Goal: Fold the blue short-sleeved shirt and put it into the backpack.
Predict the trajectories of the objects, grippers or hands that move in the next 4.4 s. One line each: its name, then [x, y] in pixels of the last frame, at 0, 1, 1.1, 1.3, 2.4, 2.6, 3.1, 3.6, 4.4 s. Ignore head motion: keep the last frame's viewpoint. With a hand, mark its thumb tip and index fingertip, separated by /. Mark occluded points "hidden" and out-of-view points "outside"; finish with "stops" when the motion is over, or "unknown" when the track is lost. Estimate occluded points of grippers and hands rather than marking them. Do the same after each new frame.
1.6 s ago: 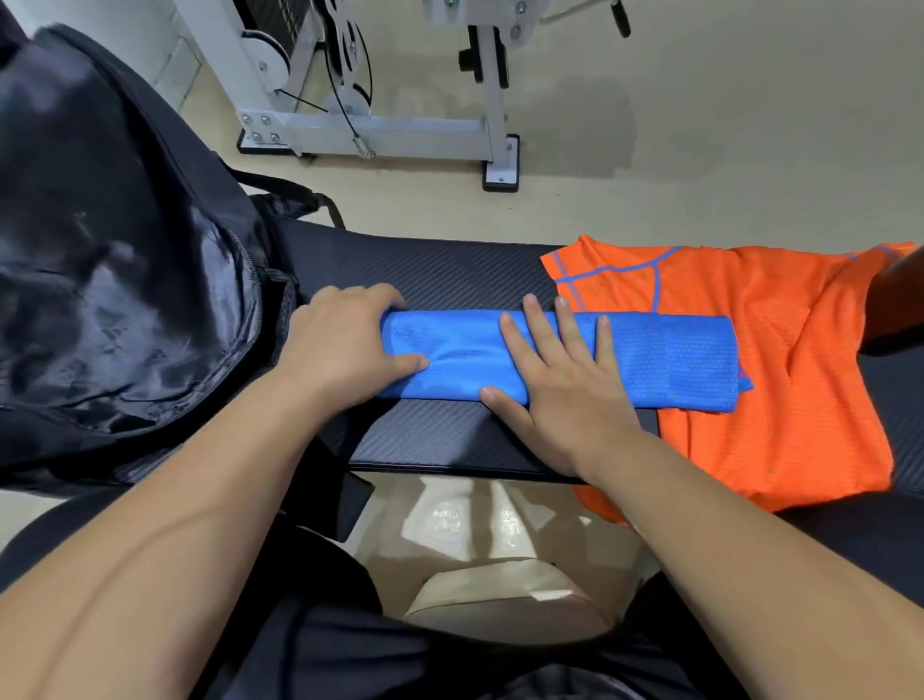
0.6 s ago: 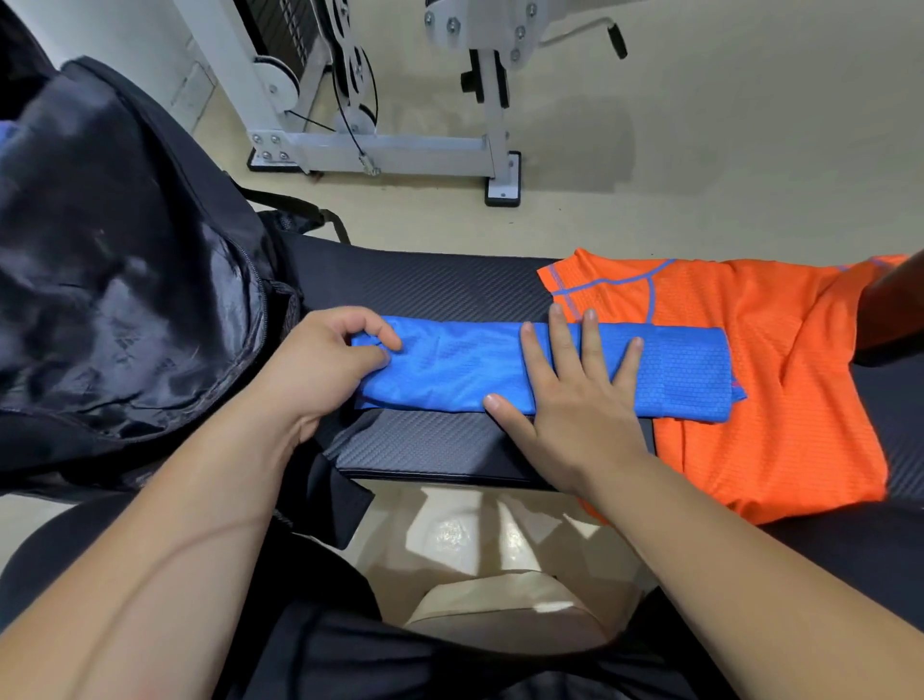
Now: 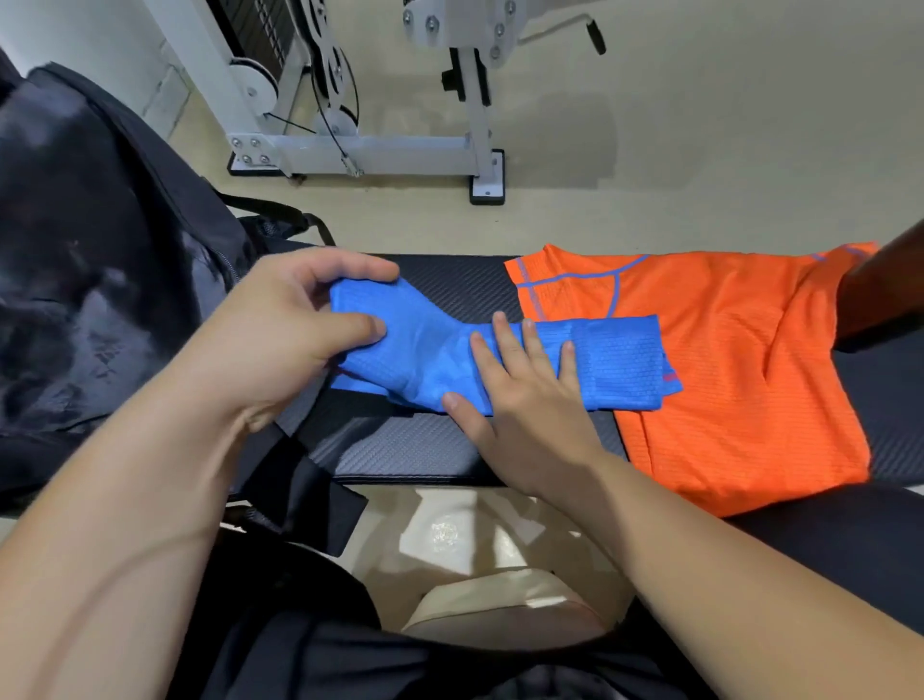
blue short-sleeved shirt: [488, 355] [611, 364] [612, 364] [594, 365] [534, 350] [451, 360] [480, 356] [536, 360] [537, 379]
left hand: [383, 333]/[400, 279] [581, 324]/[588, 311] [607, 358]/[595, 315] [613, 390]/[585, 323] [489, 332]/[475, 285] [409, 347]/[398, 305] [464, 350]/[473, 290] [544, 373]/[530, 342] [535, 384]/[549, 331]
right hand: [447, 396]/[476, 333] [640, 355]/[632, 329] [641, 361]/[638, 331] [643, 363]/[631, 318] [597, 418]/[568, 345] [498, 474]/[483, 378] [492, 466]/[484, 388] [593, 369]/[581, 352] [545, 407]/[544, 361]

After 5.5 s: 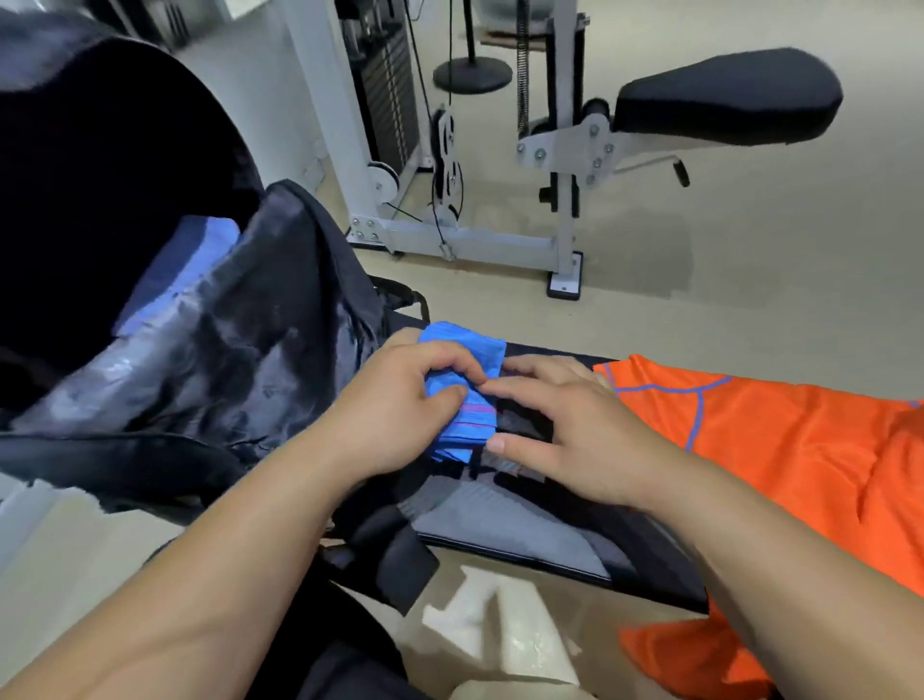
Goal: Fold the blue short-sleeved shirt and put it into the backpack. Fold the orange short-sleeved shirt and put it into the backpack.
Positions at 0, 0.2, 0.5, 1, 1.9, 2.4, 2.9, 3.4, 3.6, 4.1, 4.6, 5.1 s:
blue short-sleeved shirt: [461, 390] [344, 333] [135, 254] [138, 178] [375, 303] [374, 316] [248, 253] [248, 253] [248, 253] [248, 253] hidden hidden
orange short-sleeved shirt: [794, 483] [794, 483] [794, 483] [794, 483] [794, 483] [794, 483] [794, 483] [794, 483] [794, 483] [794, 483] [763, 499] [603, 470]
black backpack: [166, 296] [166, 296] [166, 296] [104, 286] [180, 294] [164, 292] [172, 298] [71, 275] [43, 266] [433, 391] stops
left hand: [461, 391]/[491, 384] [338, 343]/[370, 326] [111, 261]/[151, 230] [95, 187]/[141, 178] [374, 311]/[378, 287] [361, 313]/[395, 296] [406, 381]/[425, 289] [267, 352]/[290, 296] [264, 337]/[280, 287] [588, 390]/[569, 349] [727, 521]/[705, 453] [559, 456]/[517, 434]
right hand: [491, 440]/[477, 383] [399, 367]/[395, 344] [276, 340]/[202, 245] [338, 383]/[356, 350] [394, 398]/[402, 365] [405, 422]/[399, 365] [377, 416]/[443, 274] [280, 396]/[335, 254] [283, 391]/[329, 262] [584, 426]/[604, 380] [736, 474]/[761, 419] [620, 487]/[628, 418]

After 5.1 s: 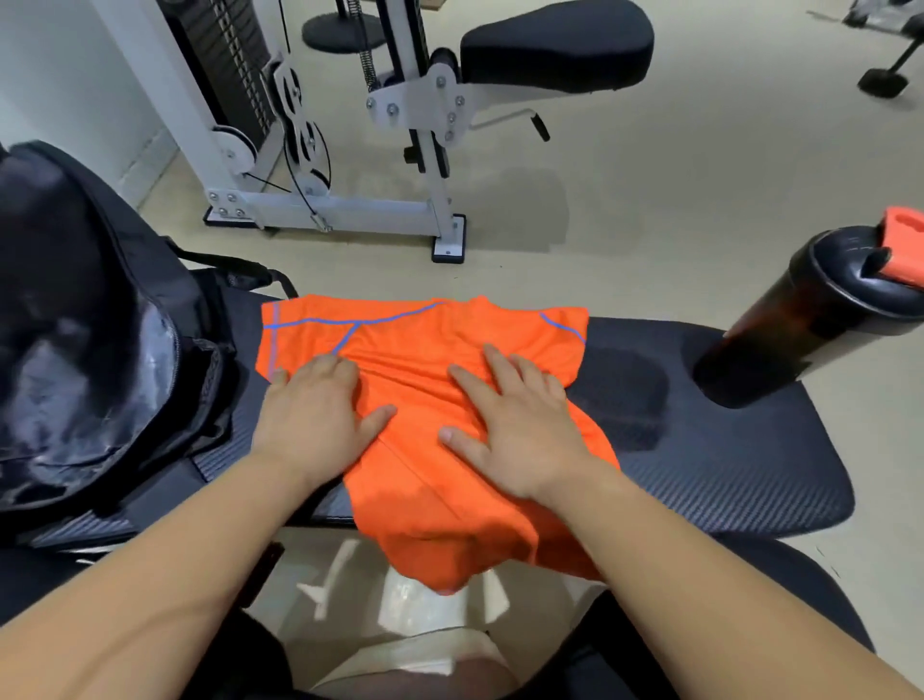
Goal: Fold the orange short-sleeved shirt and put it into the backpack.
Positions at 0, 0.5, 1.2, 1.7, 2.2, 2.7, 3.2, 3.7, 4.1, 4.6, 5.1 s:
orange short-sleeved shirt: [433, 419] [421, 431] [432, 434] [403, 449] [409, 453] [449, 444] [461, 432] [453, 448] [450, 445] [451, 442] [459, 436]
left hand: [391, 412]/[351, 396] [431, 442]/[424, 377] [482, 416]/[463, 349] [430, 420]/[415, 351] [456, 396]/[422, 334] [490, 435]/[467, 357] [492, 406]/[468, 335] [545, 428]/[529, 360] [518, 422]/[531, 359] [555, 467]/[551, 373] [547, 459]/[528, 368]
right hand: [442, 432]/[455, 364] [512, 394]/[530, 360] [537, 351]/[550, 344] [521, 388]/[522, 358] [552, 409]/[571, 409] [622, 352]/[630, 337] [532, 411]/[560, 355] [645, 387]/[657, 386] [616, 409]/[638, 413] [626, 399]/[644, 367] [650, 382]/[638, 350]

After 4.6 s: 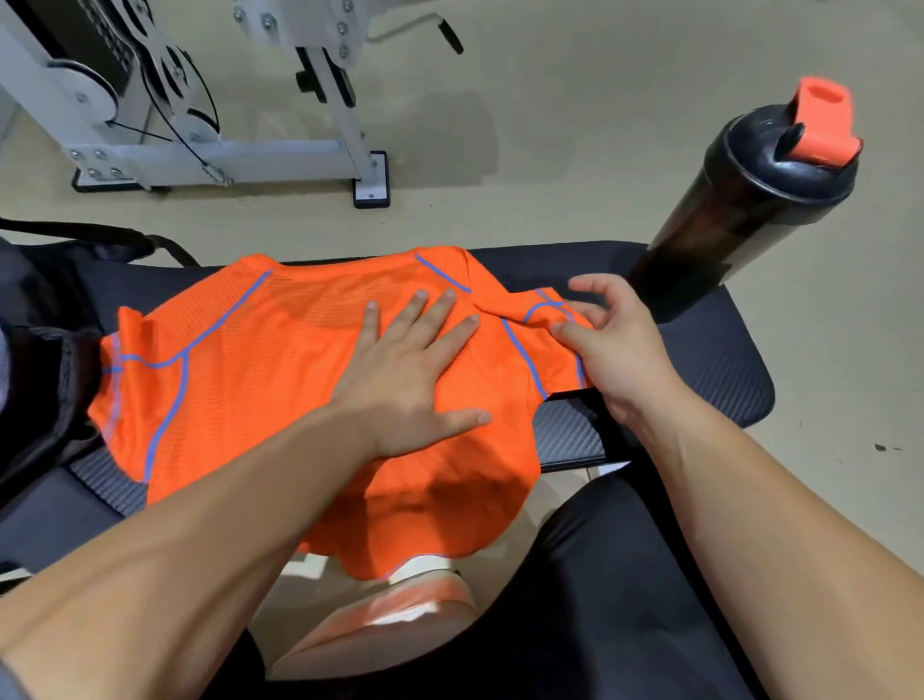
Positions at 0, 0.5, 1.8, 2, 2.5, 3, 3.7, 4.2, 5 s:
orange short-sleeved shirt: [354, 404] [360, 396] [410, 401] [411, 396] [415, 394] [414, 409] stops
left hand: [486, 411]/[474, 312] [477, 403]/[451, 309] [455, 387]/[425, 301] [439, 377]/[413, 300] [233, 348]/[208, 284] [219, 336]/[193, 341] [181, 327]/[164, 339] [208, 378]/[198, 379] [170, 323]/[172, 348]
right hand: [554, 329]/[569, 292] [576, 307]/[561, 275] [446, 325]/[473, 265] [441, 340]/[462, 282] [331, 378]/[344, 301] [311, 403]/[332, 311] [279, 431]/[304, 323] stops

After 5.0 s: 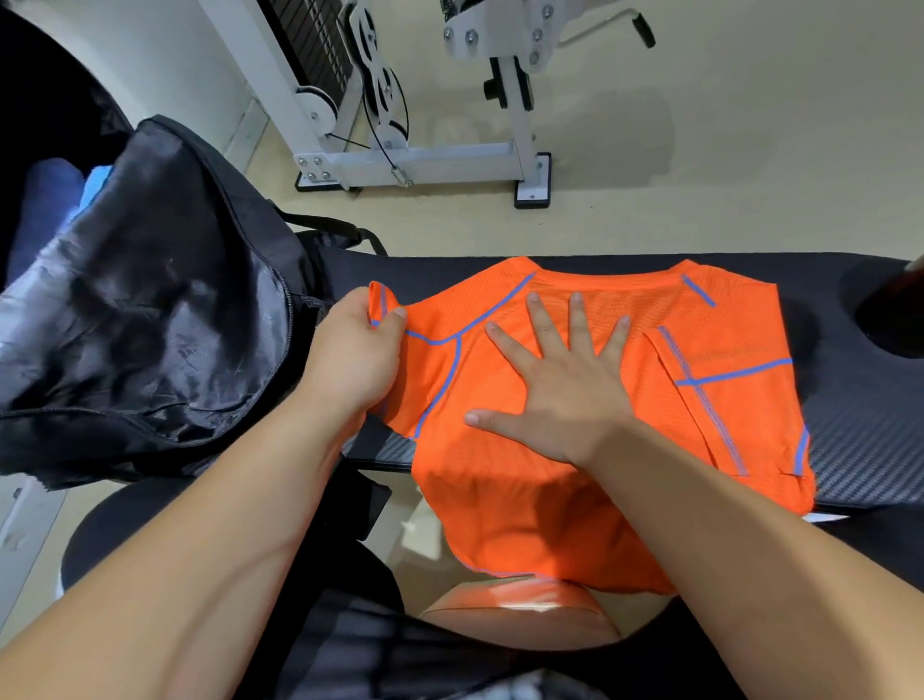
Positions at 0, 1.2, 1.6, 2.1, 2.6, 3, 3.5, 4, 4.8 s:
orange short-sleeved shirt: [595, 411] [594, 424] [586, 427] [592, 414] [560, 389] [550, 327] [555, 382] stops
left hand: [397, 303]/[397, 324] [517, 399]/[458, 328] [469, 323]/[476, 284] [472, 319]/[466, 312] [434, 272]/[438, 259] [414, 198]/[416, 203] [406, 339]/[413, 332] [448, 289]/[449, 263] [438, 271]/[436, 269]
right hand: [469, 412]/[493, 315] [530, 403]/[520, 334] [712, 302]/[705, 256] [705, 334]/[742, 317] [687, 277]/[692, 265] [696, 188]/[708, 180] [668, 359]/[704, 355] [663, 310]/[673, 262] [667, 276]/[684, 260]

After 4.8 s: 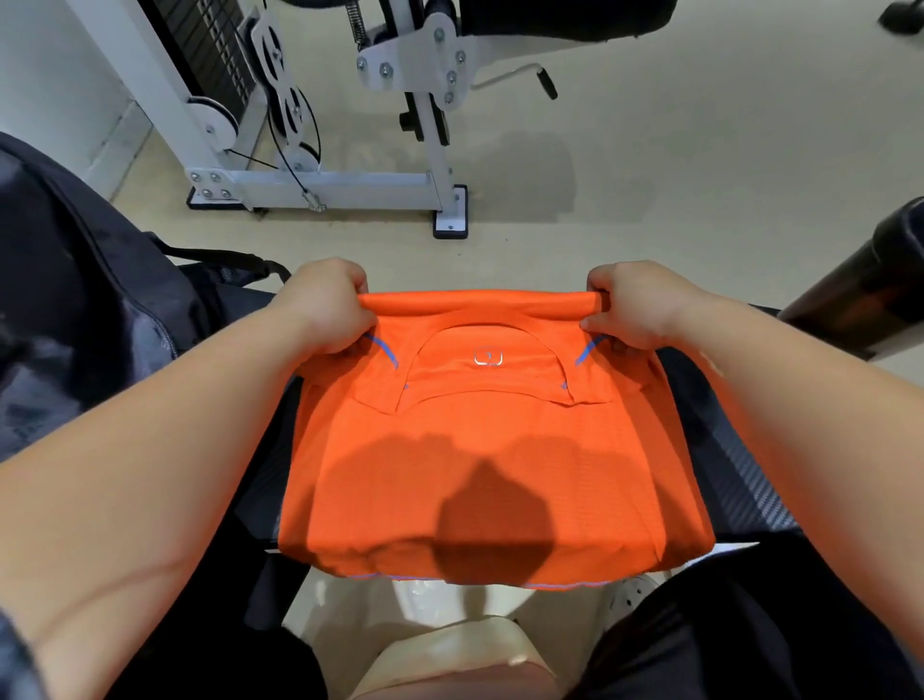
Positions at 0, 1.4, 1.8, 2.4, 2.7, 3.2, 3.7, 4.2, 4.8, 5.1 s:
orange short-sleeved shirt: [491, 430] [488, 433] [486, 429] [480, 374] [485, 396] [489, 400] [501, 401] [479, 398] [488, 397] [483, 404]
left hand: [359, 317]/[358, 314] [380, 372]/[370, 322] [366, 344]/[349, 343] [324, 344]/[319, 336] [344, 454]/[328, 433] [445, 401]/[427, 339] [416, 384]/[393, 330] [353, 375]/[366, 315] [322, 396]/[323, 389] [343, 435]/[320, 432]
right hand: [586, 322]/[600, 308] [588, 385]/[590, 329] [592, 367]/[598, 351] [625, 348]/[630, 331] [628, 442]/[627, 419] [469, 415]/[481, 348] [597, 384]/[625, 320] [572, 345]/[561, 298] [655, 393]/[652, 381] [641, 455]/[636, 420]

